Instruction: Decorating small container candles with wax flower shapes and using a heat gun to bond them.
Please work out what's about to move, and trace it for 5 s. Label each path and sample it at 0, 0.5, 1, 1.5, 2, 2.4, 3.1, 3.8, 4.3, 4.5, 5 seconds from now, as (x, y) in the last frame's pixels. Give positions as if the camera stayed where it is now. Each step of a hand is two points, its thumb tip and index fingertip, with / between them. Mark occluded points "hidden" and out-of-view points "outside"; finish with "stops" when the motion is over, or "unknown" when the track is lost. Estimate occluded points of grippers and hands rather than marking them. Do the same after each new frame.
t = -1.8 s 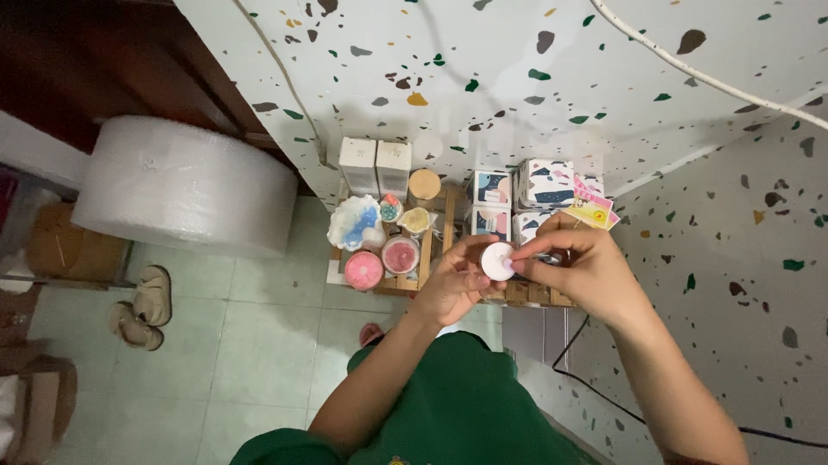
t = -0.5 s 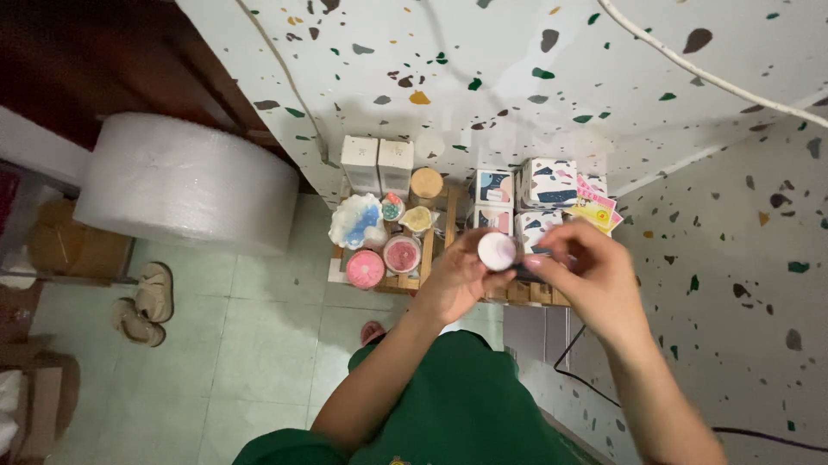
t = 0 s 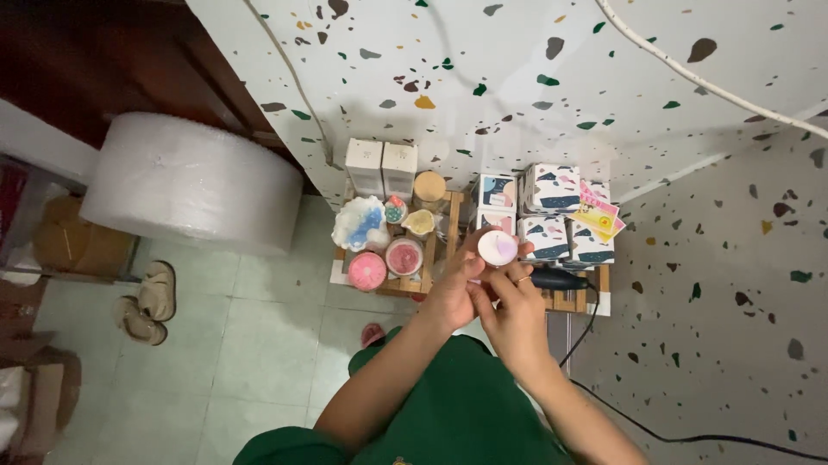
small white tealight candle: (497, 247) (489, 239) (491, 257) (503, 281) (505, 283) (505, 281) (503, 287) (499, 281) (417, 288) (327, 327) outside
small purple wax decoration: (469, 283) (471, 296) (499, 305) (501, 296) (502, 291) (498, 295) (497, 297) (493, 288) hidden hidden hidden
left hand: (480, 259)/(495, 228) (468, 250)/(483, 220) (480, 280)/(489, 234) (485, 307)/(497, 260) (487, 310)/(499, 260) (489, 308)/(499, 261) (484, 309)/(499, 266) (474, 291)/(504, 256) (399, 293)/(411, 263) (317, 329)/(327, 317) outside
right hand: (470, 280)/(472, 276) (463, 302)/(470, 288) (497, 320)/(533, 293) (501, 310)/(542, 275) (506, 311)/(524, 287) (500, 311)/(508, 294) (497, 313)/(498, 297) (502, 313)/(561, 259) (416, 307)/(440, 247) (332, 345)/(318, 296) outside

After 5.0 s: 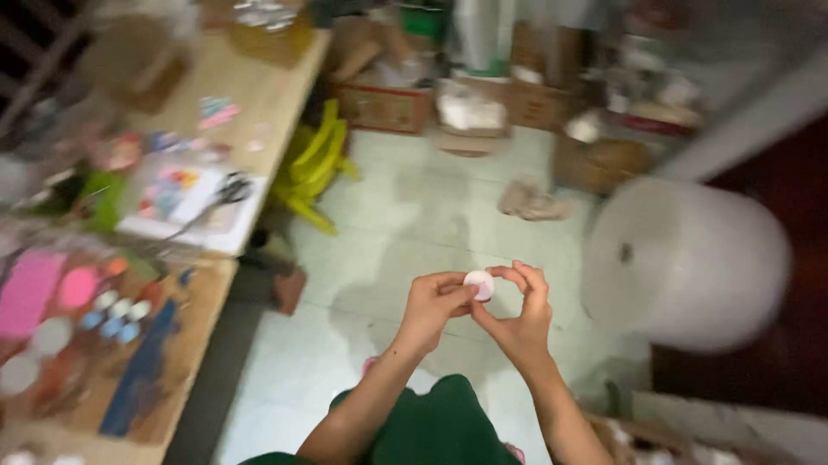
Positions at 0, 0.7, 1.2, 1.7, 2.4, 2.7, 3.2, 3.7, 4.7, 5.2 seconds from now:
small white tealight candle: (479, 285) (303, 157) (282, 146) stops
clear plastic tub of labels: hidden hidden (63, 116) (63, 116) (63, 116) (63, 116) (81, 124) (152, 54) (162, 53) (162, 53)
clear plastic tub of labels: hidden hidden hidden hidden hidden hidden hidden (74, 126) (95, 132) (180, 70)
left hand: (478, 288)/(477, 279) (161, 246)/(192, 241) (113, 192)/(146, 179) (103, 134)/(110, 123) (53, 154)/(36, 167) (86, 200)/(62, 218) (103, 204)/(87, 217) (116, 206)/(101, 215) (131, 215)/(118, 224) (140, 213)/(129, 221)
right hand: (473, 298)/(516, 264) (303, 163)/(317, 141) (237, 153)/(234, 151) (193, 149)/(184, 138) (87, 150)/(78, 151) (105, 152)/(126, 155) (106, 155)/(111, 160) (181, 64)/(172, 65) (100, 129)/(98, 132) (145, 72)/(148, 73)

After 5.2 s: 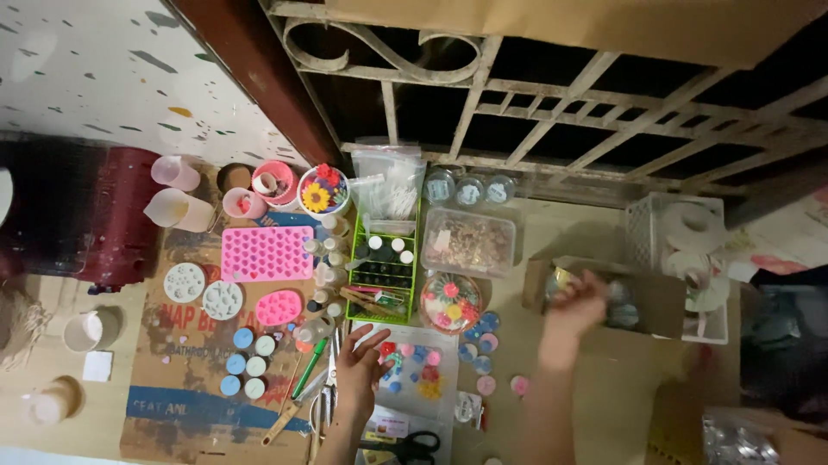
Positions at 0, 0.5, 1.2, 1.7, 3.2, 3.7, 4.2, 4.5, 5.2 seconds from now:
clear plastic tub of labels: (498, 191) (499, 190) (632, 302) hidden hidden hidden hidden hidden hidden
clear lidded tub full of white paper labels: hidden hidden (467, 192) (471, 191) outside outside outside outside outside
left hand: (374, 354)/(369, 330) (357, 361)/(350, 337) (362, 360)/(358, 337) (352, 363)/(346, 344) outside/(453, 457) outside outside outside outside
right hand: (592, 278)/(592, 279) (480, 199)/(479, 208) (622, 304)/(614, 301) (476, 197)/(483, 203) outside outside outside outside outside

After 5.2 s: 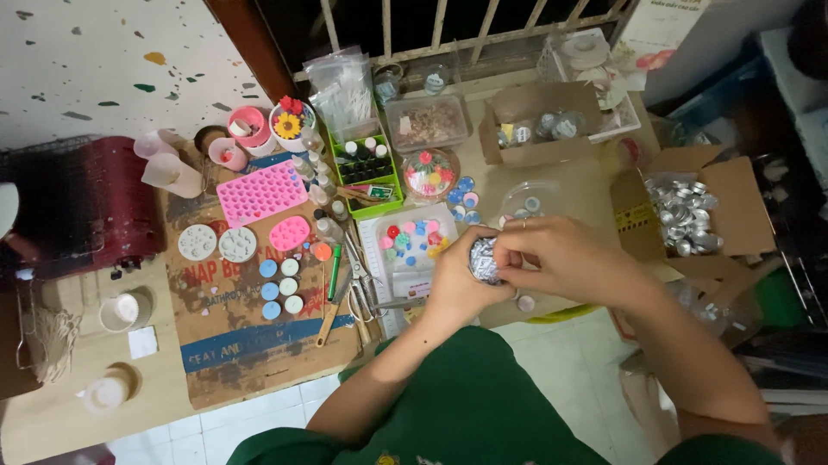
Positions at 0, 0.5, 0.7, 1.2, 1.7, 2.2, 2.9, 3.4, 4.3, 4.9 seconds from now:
clear lidded tub full of white paper labels: (488, 260) (496, 250) (482, 239) (485, 234) (493, 237) (463, 213) (455, 160) (564, 125) (568, 119) (568, 119)
small white paper label: hidden (536, 225) (576, 221) (571, 259) hidden hidden hidden (561, 264) stops
left hand: (516, 286)/(506, 242) (517, 276)/(501, 233) (503, 265)/(490, 219) (501, 267)/(488, 217) (490, 280)/(504, 218) (456, 199)/(465, 200) (461, 180)/(456, 161) (451, 203)/(441, 184) (440, 260)/(451, 273) (446, 286)/(454, 294)
right hand: (506, 279)/(517, 272) (516, 255)/(509, 231) (562, 244)/(566, 228) (563, 259)/(567, 257) (502, 253)/(483, 235) (464, 231)/(453, 222) (464, 179)/(466, 171) (550, 151)/(553, 145) (547, 274)/(557, 261) (544, 267)/(551, 264)

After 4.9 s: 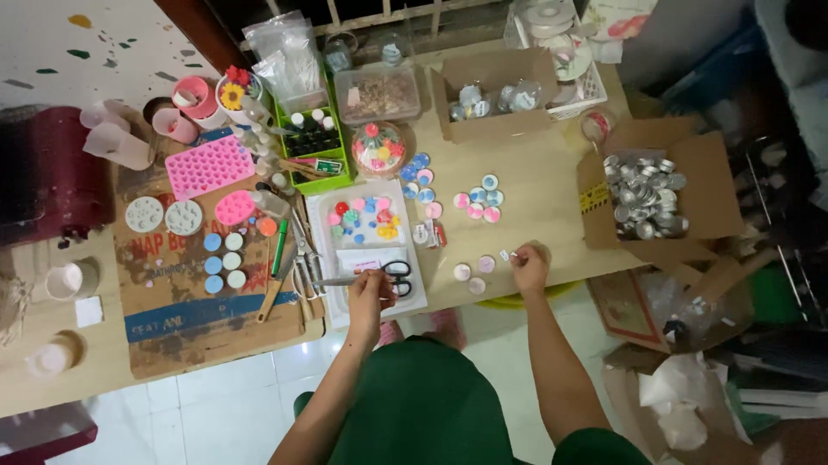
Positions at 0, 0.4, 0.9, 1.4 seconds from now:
small white paper label: (514, 256) (504, 252) (510, 247) (545, 240)
left hand: (379, 273)/(387, 281) (411, 265)/(419, 272) (439, 255)/(446, 263) (523, 251)/(517, 233)
right hand: (510, 258)/(516, 256) (496, 256)/(501, 252) (500, 248)/(503, 243) (523, 248)/(529, 245)

